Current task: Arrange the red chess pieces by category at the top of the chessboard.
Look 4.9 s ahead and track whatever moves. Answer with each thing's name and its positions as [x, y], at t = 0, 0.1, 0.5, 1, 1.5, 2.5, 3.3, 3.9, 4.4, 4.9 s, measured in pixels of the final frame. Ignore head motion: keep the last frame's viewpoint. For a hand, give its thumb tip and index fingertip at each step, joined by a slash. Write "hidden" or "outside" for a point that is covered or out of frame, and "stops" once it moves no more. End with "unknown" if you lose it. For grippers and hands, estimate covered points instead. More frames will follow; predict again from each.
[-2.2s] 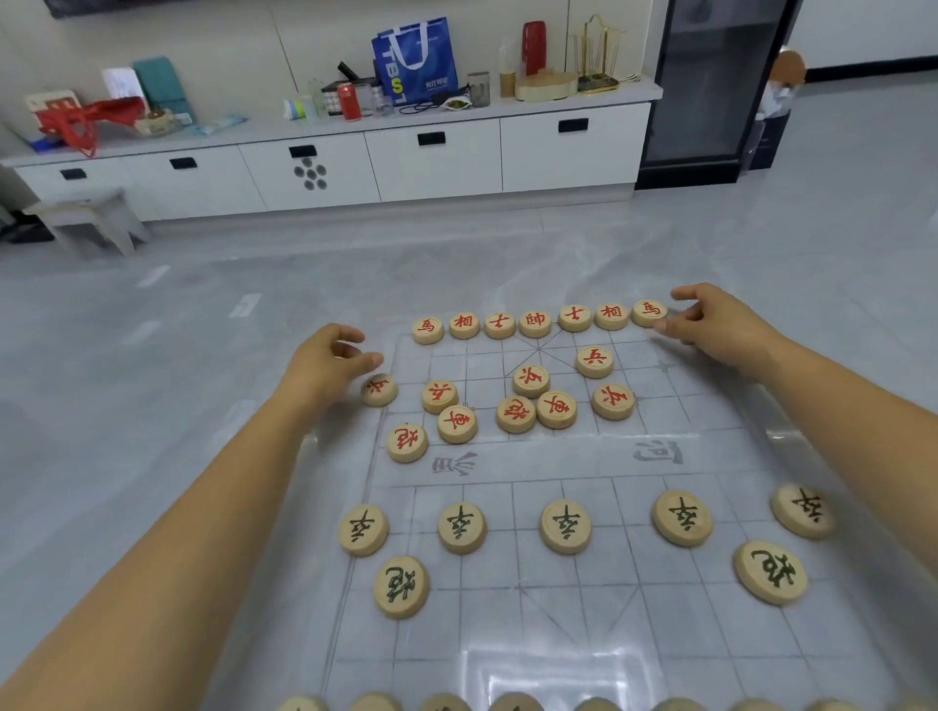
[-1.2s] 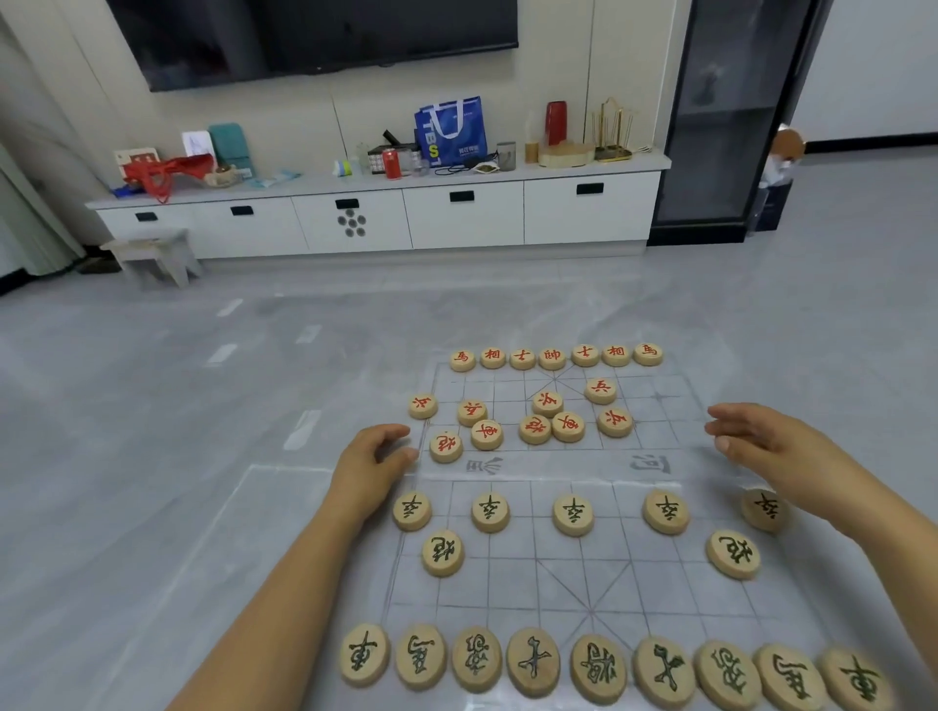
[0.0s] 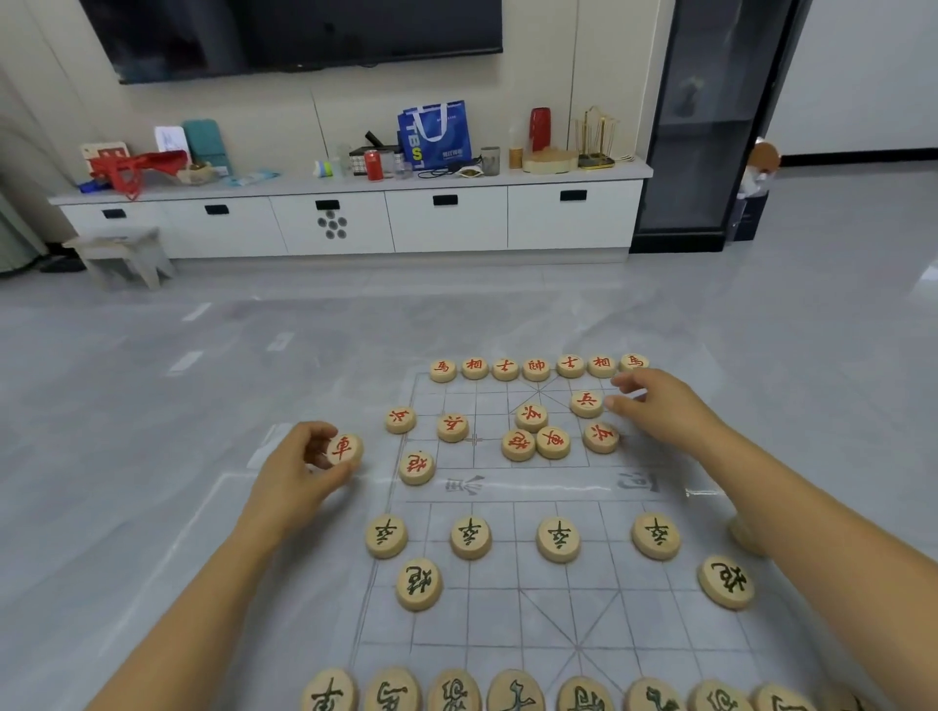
red chariot chess piece: [343, 449] [341, 458] [354, 466] [351, 464] [353, 464] [352, 465] [395, 373] [406, 373] stops
red chariot chess piece: [553, 441] [553, 441] [553, 441] [553, 441] [553, 441] [605, 467] [677, 368] [666, 366] stops
left hand: [355, 456]/[340, 432] [355, 463]/[342, 444] [369, 473]/[355, 454] [366, 469]/[347, 455] [368, 467]/[348, 454] [369, 468]/[351, 456] [405, 380]/[389, 363] [413, 382]/[397, 359] stops
right hand: [603, 393]/[611, 374] [587, 392]/[593, 369] [541, 401]/[540, 380] [514, 399]/[502, 378] [636, 385]/[628, 375] [588, 484]/[605, 442] [673, 379]/[671, 353] [655, 379]/[660, 352] [655, 373]/[661, 354] [658, 372]/[664, 347]

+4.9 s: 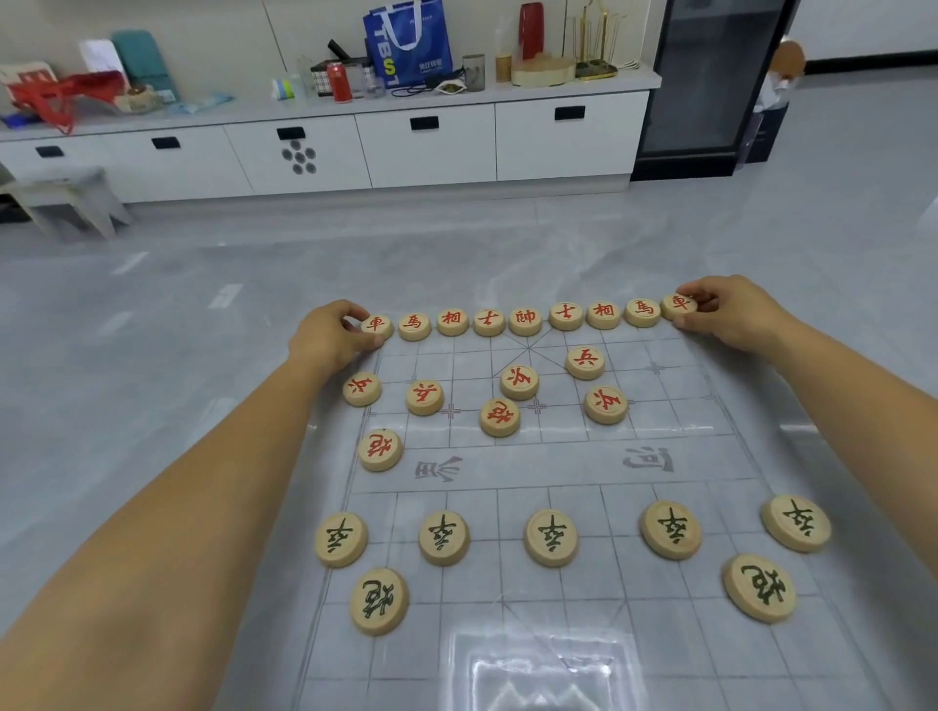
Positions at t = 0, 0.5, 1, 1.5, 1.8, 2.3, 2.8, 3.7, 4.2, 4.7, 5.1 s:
red cannon chess piece: [380, 449] [380, 449] [380, 449] [380, 449] [380, 449] [382, 446] [377, 448] [449, 383] [454, 396] [445, 385] [445, 385]
red cannon chess piece: [500, 418] [500, 418] [500, 418] [500, 418] [500, 418] [499, 415] [523, 438] [652, 352] [535, 393] [659, 357] [656, 361]
left hand: [383, 334]/[367, 315] [383, 331]/[369, 310] [372, 332]/[355, 307] [338, 423]/[339, 405] [377, 461]/[359, 418] [380, 461]/[372, 416] [397, 448]/[372, 412] [438, 391]/[461, 362] [468, 396]/[464, 356] [458, 387]/[436, 341] [433, 398]/[430, 365]
right hand: [671, 320]/[678, 289] [674, 322]/[676, 292] [670, 315]/[692, 281] [646, 392]/[651, 391] [608, 395]/[615, 378] [497, 415]/[482, 375] [513, 449]/[510, 405] [637, 354]/[652, 338] [524, 407]/[525, 371] [640, 367]/[661, 345] [644, 373]/[650, 351]

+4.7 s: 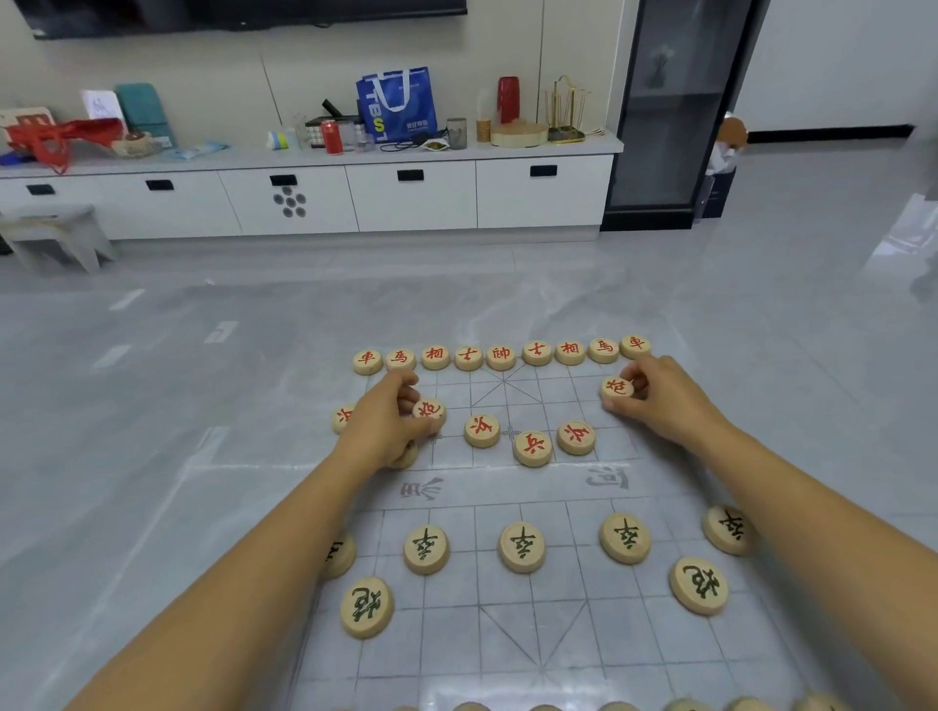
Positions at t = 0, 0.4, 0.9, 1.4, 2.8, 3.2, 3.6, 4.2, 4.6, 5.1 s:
red cannon chess piece: [428, 413] [428, 414] [380, 364] [343, 341] [398, 405] stops
red soldier chess piece: [482, 430] [482, 430] [482, 430] [482, 430] [482, 430] [482, 430] [482, 430] [485, 437] [495, 435] [527, 421]
red soldier chess piece: [576, 437] [576, 437] [576, 437] [576, 437] [576, 437] [576, 437] [576, 437] [609, 442] [676, 413] [679, 419]
left hand: [439, 416]/[420, 375] [416, 426]/[414, 396] [388, 372]/[380, 349] [351, 350]/[339, 308] [407, 411]/[398, 388] [374, 400]/[365, 374] [346, 431]/[344, 411] [484, 438]/[487, 390] [480, 436]/[500, 403] [513, 420]/[515, 377]
right hand: [601, 399]/[619, 380] [604, 404]/[609, 384] [602, 405]/[614, 379] [606, 400]/[612, 383] [606, 402]/[620, 382] [606, 405]/[619, 383] [599, 387]/[603, 367] [597, 444]/[589, 406] [672, 427]/[658, 395] [661, 430]/[673, 407]

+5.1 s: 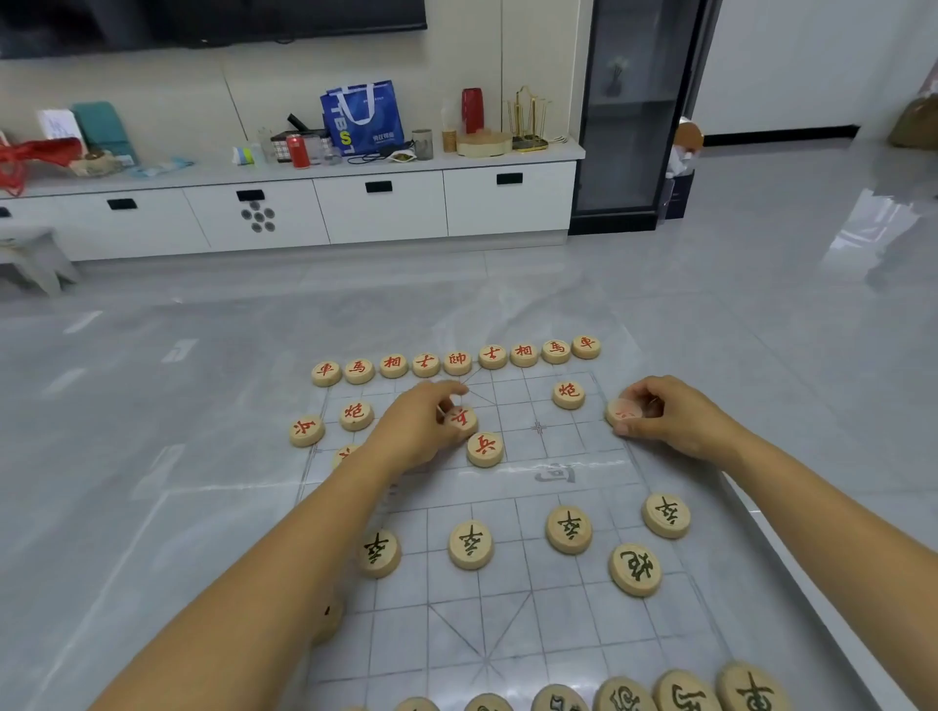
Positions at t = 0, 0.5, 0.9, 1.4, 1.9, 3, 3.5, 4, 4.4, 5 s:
red soldier chess piece: [460, 422] [534, 424] stops
red soldier chess piece: [485, 449] [485, 449] [485, 449] [485, 449] [485, 449] [485, 449] [485, 449] [485, 449] [478, 442] [465, 431]
left hand: [467, 423]/[469, 381] [534, 432]/[535, 391] [553, 424]/[539, 398] [547, 426]/[526, 402] [541, 427]/[519, 404] [542, 424]/[525, 403] [543, 427]/[524, 403] [448, 435]/[446, 407] [489, 452]/[477, 419] [475, 441]/[465, 406]
right hand: [609, 425]/[620, 402] [609, 423]/[610, 392] [608, 422]/[610, 389] [621, 398]/[626, 379] [607, 419]/[613, 389] [606, 422]/[610, 390] [602, 425]/[612, 399] stops

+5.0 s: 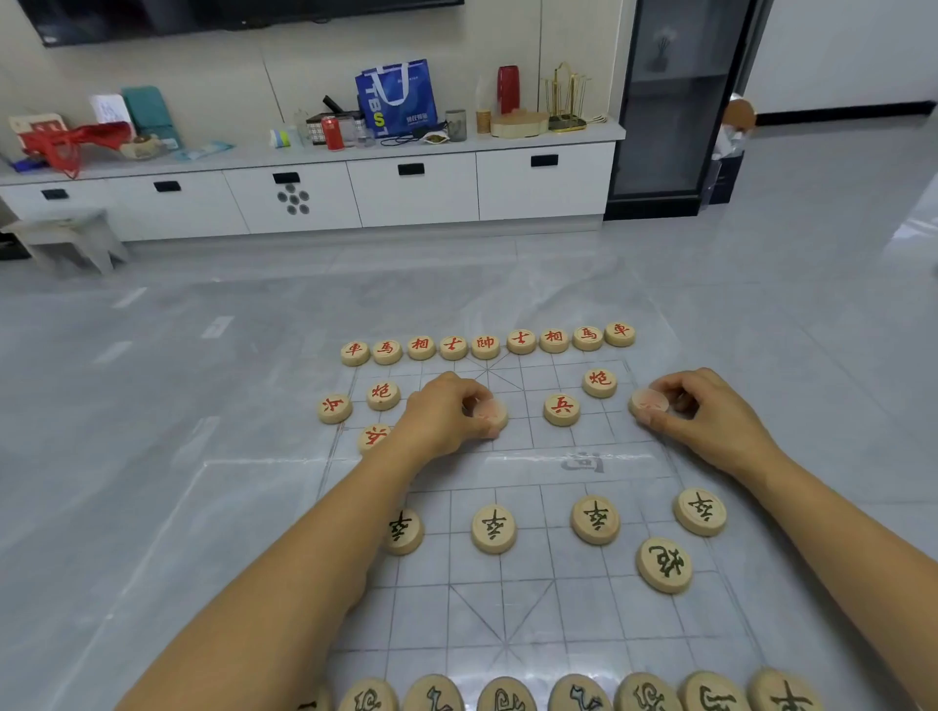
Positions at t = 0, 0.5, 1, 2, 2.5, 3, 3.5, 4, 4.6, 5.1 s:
red soldier chess piece: [374, 438] [374, 438] [374, 438] [406, 421] [410, 418] stops
left hand: [501, 425]/[492, 390] [500, 427]/[494, 381] [360, 448]/[357, 418] [409, 426]/[409, 390] [418, 423]/[406, 396] [418, 424]/[407, 396] [421, 424]/[409, 396] [421, 425]/[406, 391] [320, 419]/[309, 394] [351, 427]/[319, 407]
right hand: [636, 412]/[649, 389] [638, 412]/[649, 388] [639, 400]/[649, 387] [636, 409]/[648, 391] [636, 413]/[646, 391] [635, 414]/[646, 393] [636, 414]/[649, 395] [636, 415]/[650, 393] [652, 386]/[657, 379] [642, 389]/[650, 385]

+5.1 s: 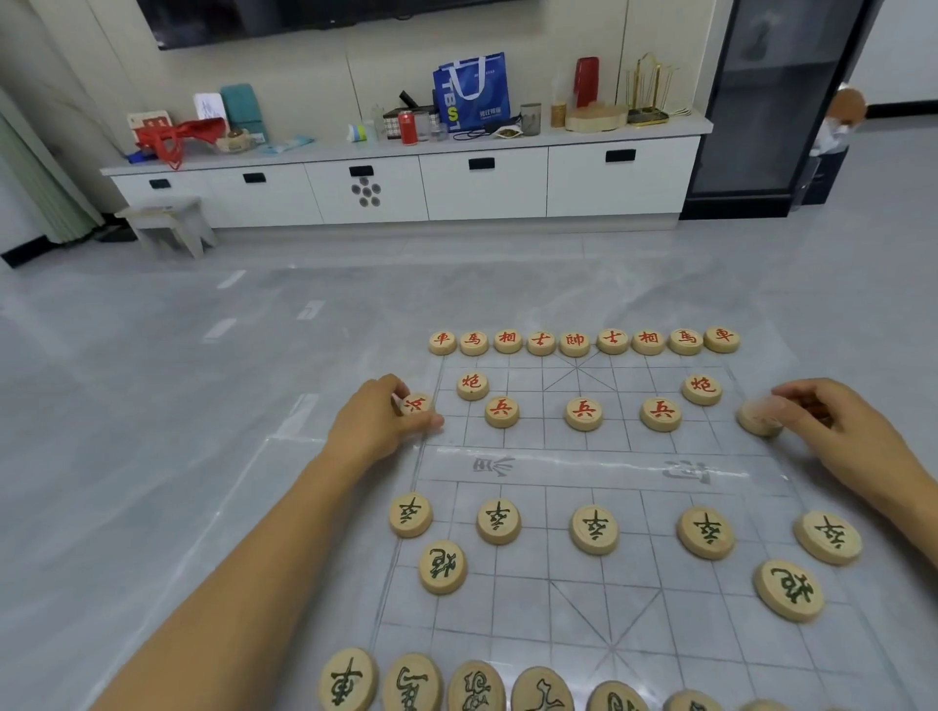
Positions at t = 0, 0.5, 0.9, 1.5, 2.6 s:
left hand: [441, 415]/[409, 393] [439, 422]/[432, 391] stops
right hand: [758, 400]/[763, 396] [763, 403]/[761, 399] [766, 405]/[760, 397] [743, 428]/[753, 402] [758, 403]/[761, 398]

